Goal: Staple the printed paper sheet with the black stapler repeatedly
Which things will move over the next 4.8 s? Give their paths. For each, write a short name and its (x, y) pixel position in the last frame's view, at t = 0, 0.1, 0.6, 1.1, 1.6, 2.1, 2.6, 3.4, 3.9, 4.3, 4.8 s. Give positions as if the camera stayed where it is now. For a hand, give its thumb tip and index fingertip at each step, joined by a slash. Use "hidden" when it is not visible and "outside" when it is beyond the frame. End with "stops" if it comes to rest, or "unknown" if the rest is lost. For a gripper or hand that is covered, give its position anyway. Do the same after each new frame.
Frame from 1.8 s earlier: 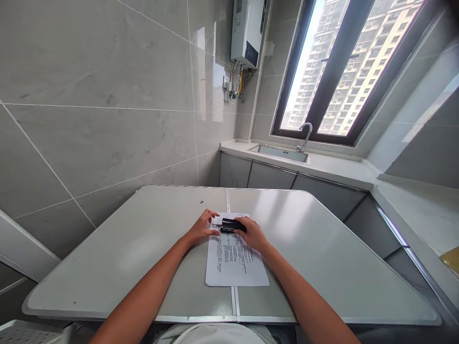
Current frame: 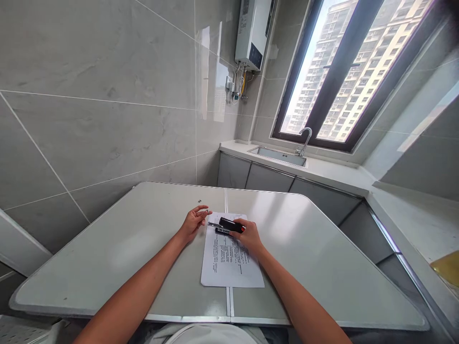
left hand: (209, 212)/(209, 208) (209, 213)/(209, 210) (223, 237)/(221, 228) (225, 238)/(221, 229) (225, 235)/(222, 228) (200, 216)/(198, 211) (202, 208)/(198, 201) (199, 214)/(202, 214) (202, 211)/(203, 212) (213, 215)/(216, 216) (214, 224)/(214, 222)
right hand: (231, 231)/(232, 224) (229, 233)/(230, 227) (223, 240)/(223, 229) (226, 238)/(219, 233) (229, 235)/(221, 234) (263, 216)/(259, 217) (260, 221)/(255, 215) (260, 221)/(254, 218) (257, 218)/(253, 217) (229, 234)/(227, 225) (230, 234)/(228, 226)

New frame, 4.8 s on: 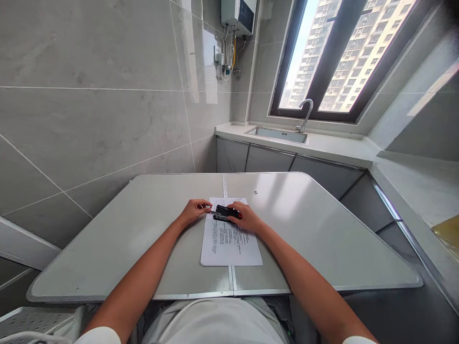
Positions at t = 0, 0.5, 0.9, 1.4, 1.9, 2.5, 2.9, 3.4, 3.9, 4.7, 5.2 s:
black stapler with orange button: (227, 213) (227, 212) (227, 213) (227, 212) (231, 209) (231, 210) (228, 218) (243, 198) (253, 197) (250, 203) (249, 204)
printed white paper sheet: (229, 232) (229, 232) (229, 232) (229, 232) (229, 232) (229, 232) (229, 232) (230, 231) (232, 231) (228, 246) (224, 251)
left hand: (212, 210)/(213, 207) (214, 213)/(216, 211) (214, 214)/(216, 211) (214, 216)/(215, 212) (213, 212)/(214, 207) (215, 213)/(216, 211) (219, 223)/(220, 213) (223, 219)/(224, 210) (223, 214)/(220, 205) (216, 215)/(221, 214) (216, 216)/(222, 219)
right hand: (229, 217)/(226, 210) (229, 217)/(226, 210) (227, 219)/(223, 209) (228, 216)/(225, 208) (231, 212)/(230, 204) (233, 213)/(231, 206) (229, 220)/(224, 213) (244, 199)/(244, 193) (251, 198)/(251, 192) (250, 205)/(248, 197) (248, 206)/(243, 198)

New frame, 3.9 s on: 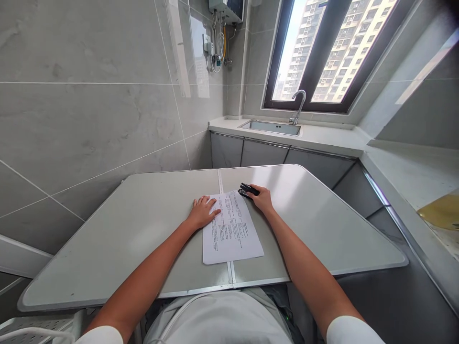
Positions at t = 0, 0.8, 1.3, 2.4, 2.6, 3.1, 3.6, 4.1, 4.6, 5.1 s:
black stapler with orange button: (249, 191) (246, 197) (245, 198) (240, 199) stops
printed white paper sheet: (229, 226) (226, 241) (222, 246) (219, 245) stops
left hand: (220, 210)/(217, 201) (213, 211)/(218, 210) (213, 212)/(219, 215) unknown
right hand: (247, 192)/(247, 187) (247, 199)/(244, 192) (244, 200)/(240, 192) (242, 199)/(233, 195) (241, 199)/(232, 195) (241, 198)/(232, 194) (241, 198)/(232, 195) (241, 198)/(233, 194) (241, 198)/(232, 195) (241, 200)/(231, 198)

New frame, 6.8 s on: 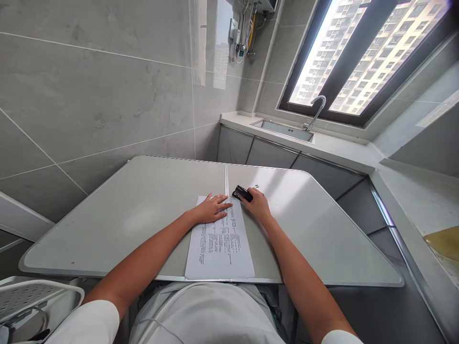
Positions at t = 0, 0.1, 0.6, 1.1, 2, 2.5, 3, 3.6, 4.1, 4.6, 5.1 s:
black stapler with orange button: (243, 195) (244, 193) (247, 193) (251, 194) (251, 194) (251, 194) (248, 193) (248, 189) (224, 204) (223, 205) (248, 209)
printed white paper sheet: (219, 236) (219, 236) (220, 245) (221, 241) (221, 241) (221, 240) (221, 238) (224, 232) (225, 228) (223, 227) (246, 230)
left hand: (227, 214)/(233, 206) (226, 215)/(232, 206) (220, 206)/(225, 208) (216, 201)/(222, 205) (215, 199)/(221, 205) (214, 198)/(220, 204) (224, 209)/(227, 205) (224, 205)/(228, 199) (203, 189)/(209, 190) (200, 189)/(206, 190) (198, 192)/(202, 190)
right hand: (243, 197)/(249, 199) (244, 196)/(250, 199) (244, 193)/(243, 189) (235, 198)/(232, 196) (235, 198)/(234, 197) (234, 200)/(233, 193) (245, 192)/(243, 190) (245, 192)/(248, 195) (226, 200)/(228, 202) (226, 213)/(219, 193) (250, 216)/(247, 195)

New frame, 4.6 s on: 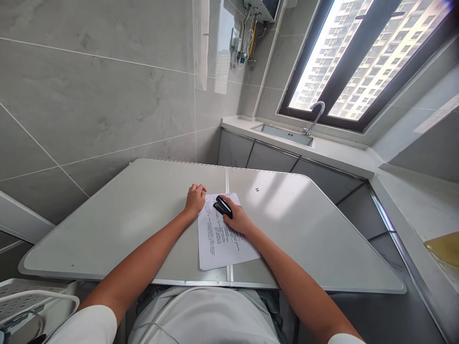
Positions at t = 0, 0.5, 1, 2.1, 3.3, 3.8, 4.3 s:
black stapler with orange button: (224, 207) (249, 212) (267, 213) (269, 214) (267, 214) (258, 215) (240, 212)
printed white paper sheet: (224, 230) (247, 234) (267, 233) (267, 233) (267, 234) (254, 235) (233, 231)
left hand: (202, 192)/(207, 193) (200, 194)/(204, 193) (195, 193)/(196, 189) (194, 193)/(191, 188) (232, 218)/(238, 217) (234, 220)/(241, 216) (214, 197)/(220, 197)
right hand: (227, 215)/(220, 196) (252, 219)/(248, 198) (269, 216)/(270, 197) (297, 202)/(298, 206) (269, 211)/(263, 198) (256, 214)/(251, 198) (238, 213)/(234, 197)

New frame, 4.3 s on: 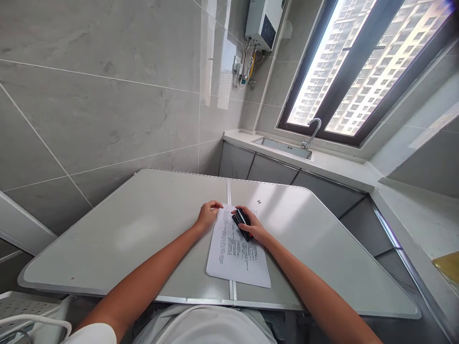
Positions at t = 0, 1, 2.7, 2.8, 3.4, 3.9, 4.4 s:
black stapler with orange button: (242, 225) (208, 221) stops
printed white paper sheet: (236, 245) (200, 243) stops
left hand: (217, 209)/(223, 208) (183, 191)/(184, 192) unknown
right hand: (241, 226)/(237, 209) (215, 209)/(212, 199) (256, 208)/(255, 210) (260, 211)/(260, 213) (266, 214)/(264, 213) stops

